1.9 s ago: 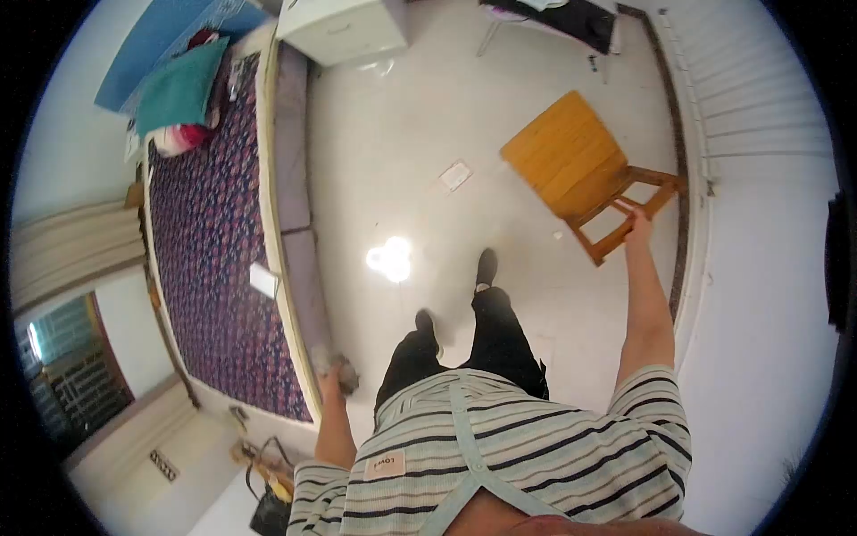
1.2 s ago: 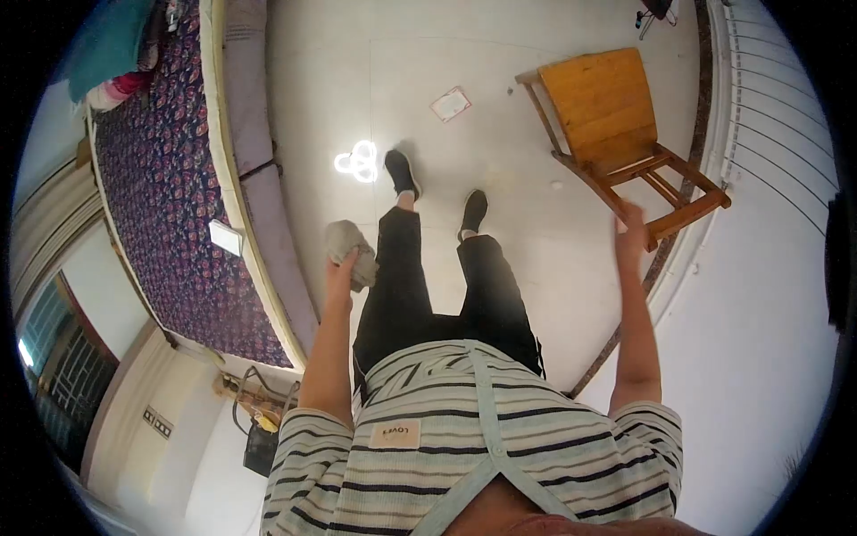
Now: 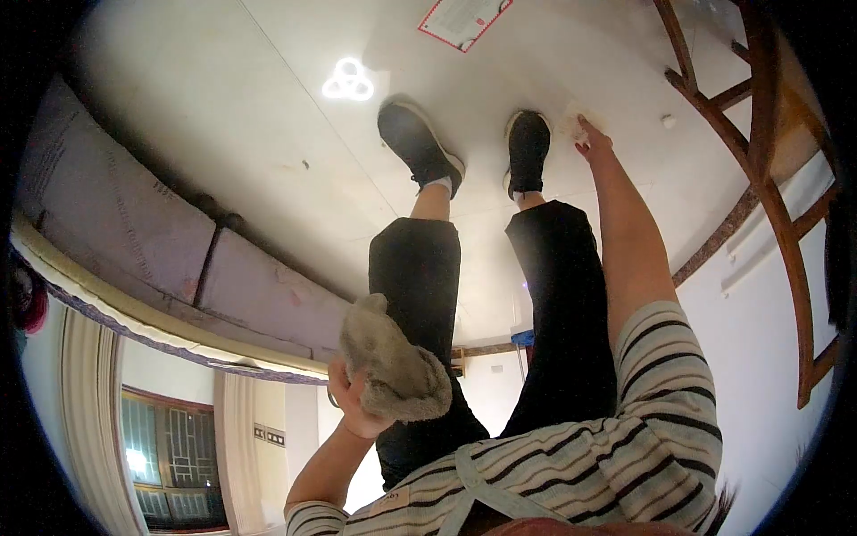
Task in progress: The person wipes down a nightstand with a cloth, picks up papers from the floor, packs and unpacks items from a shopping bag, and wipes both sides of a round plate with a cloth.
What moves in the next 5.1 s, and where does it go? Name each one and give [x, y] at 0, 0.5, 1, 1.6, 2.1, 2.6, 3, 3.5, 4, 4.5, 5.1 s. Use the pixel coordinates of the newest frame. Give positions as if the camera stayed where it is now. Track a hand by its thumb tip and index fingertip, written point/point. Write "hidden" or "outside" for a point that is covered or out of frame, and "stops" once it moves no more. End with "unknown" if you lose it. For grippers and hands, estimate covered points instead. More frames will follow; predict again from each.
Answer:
gray cloth: [395, 364] [399, 364] [381, 358] [212, 392] hidden hidden hidden hidden hidden hidden hidden
red-bordered card: [465, 16] [465, 16] [466, 45] [252, 522] hidden hidden hidden hidden hidden hidden hidden
beige paper slip: [576, 123] [571, 101] [483, 30] [282, 533] hidden hidden hidden hidden hidden hidden hidden
left hand: [407, 383]/[372, 347] [413, 385]/[378, 349] [412, 369]/[369, 337] [270, 439]/[188, 382] unknown
right hand: [574, 109]/[594, 128] [564, 98]/[585, 95] [482, 8]/outside [368, 521]/[70, 433] unknown

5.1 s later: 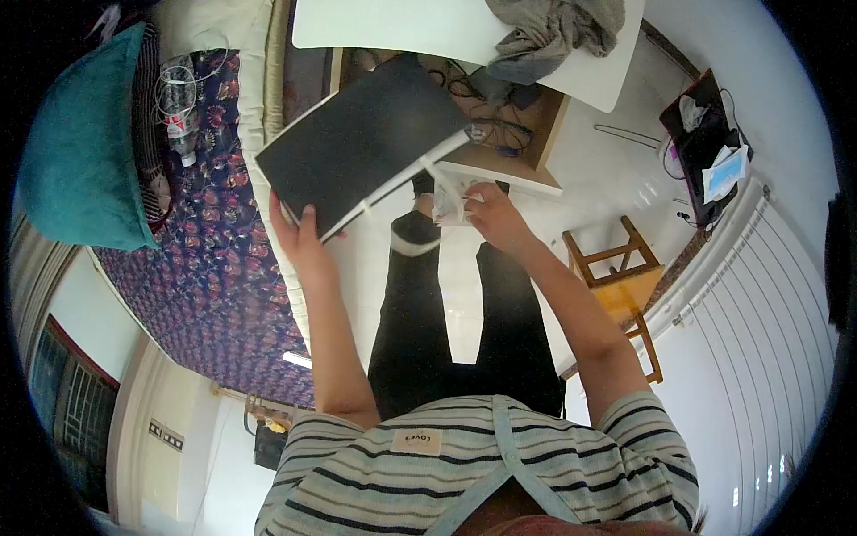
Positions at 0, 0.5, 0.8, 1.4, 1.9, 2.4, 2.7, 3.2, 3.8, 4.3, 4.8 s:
red-bordered card: [455, 201] [450, 111] [462, 173] [484, 368] [489, 462] [484, 496] [484, 501] [535, 446] [497, 484] [444, 447] [411, 422]
beige paper slip: [486, 206] [467, 188] [456, 176] [484, 357] [494, 461] hidden hidden hidden hidden hidden hidden
white nightstand drawer: [482, 154] [439, 85] [453, 56] stops
black paper shopping bag: [364, 145] [344, 214] [354, 230] [434, 385] [460, 461] [474, 474] [469, 482] [478, 454] [493, 491] [492, 504] [432, 455]
left hand: [310, 209]/[277, 187] [301, 277]/[291, 257] [317, 295]/[294, 278] [407, 420]/[376, 391] [444, 486]/[421, 471] [436, 476]/[418, 480] [492, 495]/[471, 476] [467, 475]/[452, 473] [485, 493]/[464, 496] [476, 503]/[461, 505] [432, 465]/[425, 457]
right hand: [470, 212]/[468, 204] [472, 124]/[469, 113] [480, 164]/[460, 132] [501, 402]/[476, 378] [512, 465]/[490, 459] [495, 491]/[493, 486] [495, 497]/[493, 493] [518, 454]/[517, 446] [508, 480]/[489, 480] [488, 436]/[471, 428] [445, 480]/[444, 474]

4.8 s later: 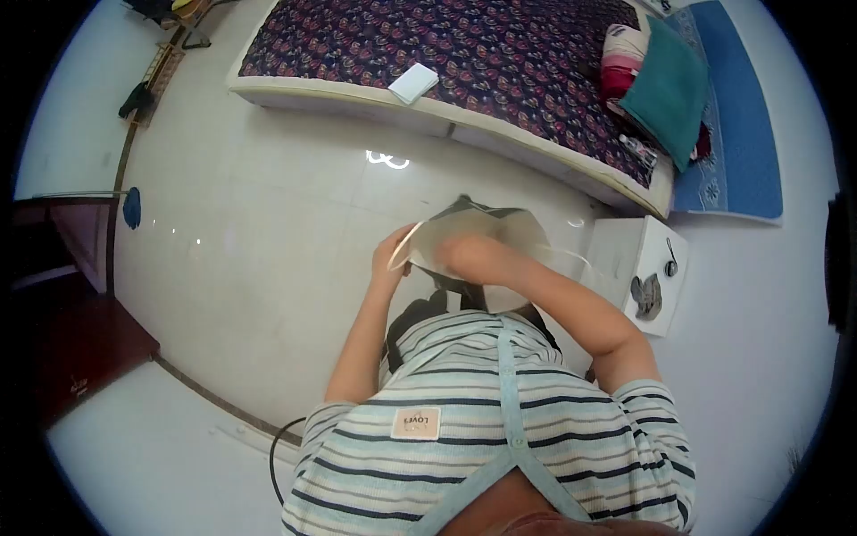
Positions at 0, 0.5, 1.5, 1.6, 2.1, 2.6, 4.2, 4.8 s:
red-bordered card: [433, 209] [378, 174] [353, 89] [349, 91] [379, 150] hidden hidden hidden
black paper shopping bag: [475, 241] [369, 202] [376, 123] [357, 129] [386, 174] [499, 211] [603, 311] [589, 258]
white rectangular packet: [412, 83] [412, 81] [399, 47] [411, 55] [404, 182] [481, 206] hidden hidden
left hand: [409, 236]/[415, 226] [339, 204]/[337, 208] [318, 113]/[324, 87] [304, 115]/[308, 94] [340, 149]/[347, 128] [464, 179]/[471, 164] [617, 248]/[623, 252] [569, 228]/[578, 221]
right hand: [452, 262]/[448, 260] [433, 79]/[421, 71] [381, 32]/[387, 33] [389, 43]/[398, 35] [414, 170]/[419, 156] [559, 236]/[580, 218] [534, 277]/[533, 271] [490, 388]/[491, 387]

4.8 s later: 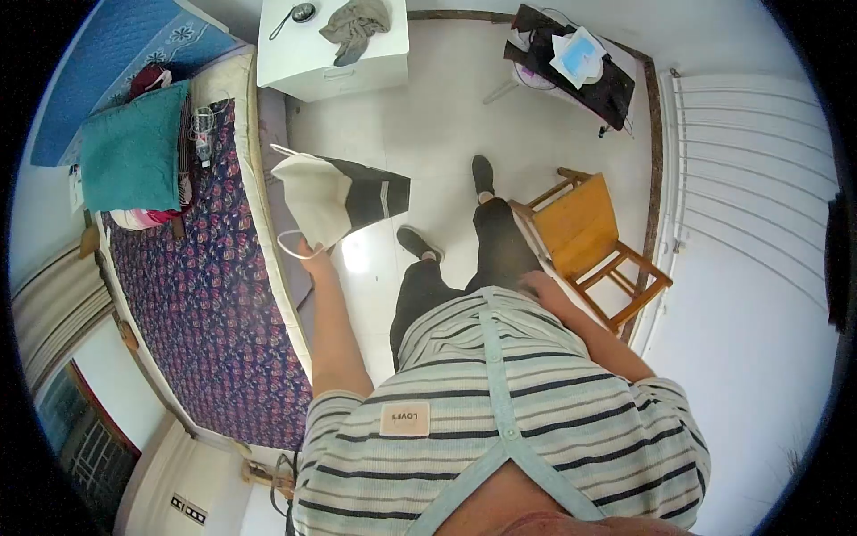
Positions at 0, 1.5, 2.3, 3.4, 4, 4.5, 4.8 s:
wooden chair: [584, 239] [558, 208] [542, 195] [549, 185] stops
gray cloth: [355, 27] [355, 27] [355, 27] [355, 27] [355, 27] [371, 11] [527, 40]
black paper shopping bag: [337, 196] [437, 116] [435, 120] [442, 127] stops
left hand: [320, 239]/[308, 227] [428, 156]/[410, 160] [411, 151]/[397, 154] [406, 154]/[389, 157] [408, 36]/[394, 24] [378, 23]/[366, 21] [534, 32]/[529, 24]
right hand: [520, 292]/[521, 280] [596, 175]/[593, 174] [599, 180]/[596, 177] [596, 159]/[594, 156] [590, 129]/[588, 118] [588, 120]/[585, 109] [577, 85]/[585, 54]

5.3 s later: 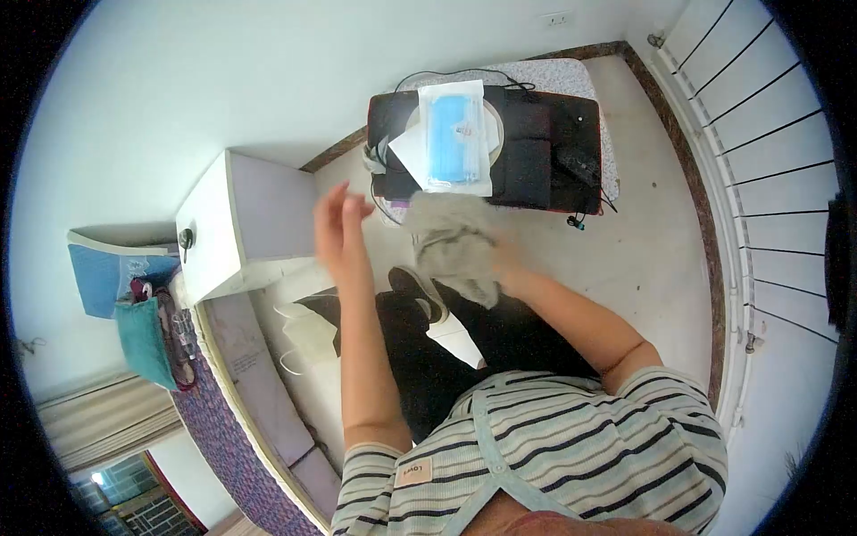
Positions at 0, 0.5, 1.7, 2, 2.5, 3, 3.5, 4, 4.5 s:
gray cloth: [455, 244] [625, 239] [563, 235] [549, 228] [570, 233] [610, 258] [573, 252] [608, 240] [460, 222]
blue face mask packet: [454, 137] [455, 140] [234, 277] [185, 246] [207, 230] stops
white sheet of paper: [408, 150] [408, 150] [408, 150] [408, 150] [417, 143] [403, 130] [486, 236] [504, 240] [461, 301]
left hand: [367, 198]/[360, 181] [454, 157]/[425, 148] [235, 287]/[241, 281] [190, 254]/[196, 259] [403, 170]/[384, 168] [400, 177]/[391, 173] [484, 305]/[485, 302] [467, 299]/[467, 259] [461, 285]/[460, 255]
right hand: [456, 253]/[447, 225] [659, 216]/[627, 192] [591, 194]/[585, 171] [557, 195]/[571, 164] [592, 196]/[589, 174] [643, 214]/[623, 197] [575, 224]/[558, 221] [605, 204]/[592, 191] [495, 293]/[497, 221]

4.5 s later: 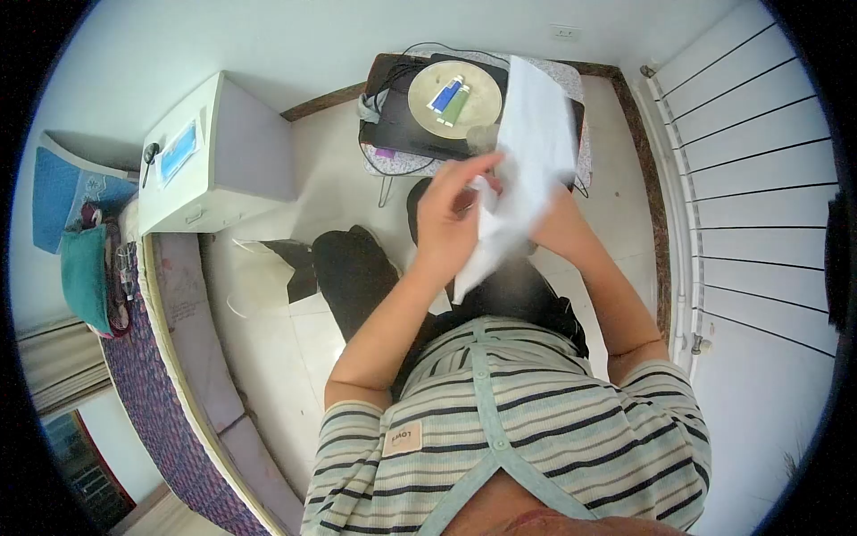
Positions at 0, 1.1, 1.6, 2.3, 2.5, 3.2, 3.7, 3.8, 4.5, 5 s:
gray cloth: [485, 141] hidden [513, 186] [549, 177] [541, 168] [569, 163] [539, 193] [550, 187] [594, 194] [576, 180]
white sheet of paper: [525, 161] [513, 122] [425, 157] [160, 151] [179, 161] [179, 170] stops
left hand: [481, 192]/[490, 159] [499, 188]/[514, 151] [412, 183]/[433, 150] [175, 165]/[171, 147] [210, 167]/[194, 162] [513, 191]/[507, 140] [518, 172]/[511, 144] [533, 184]/[525, 148] [452, 111]/[443, 90] [449, 111]/[440, 85]
right hand: [506, 210]/[515, 149] [507, 161]/[511, 136] [534, 163]/[528, 136] [582, 154]/[574, 127] [575, 156]/[569, 125] [598, 173]/[589, 125] [551, 245]/[565, 183] [550, 240]/[584, 171] [598, 207]/[614, 187] [578, 197]/[594, 174]

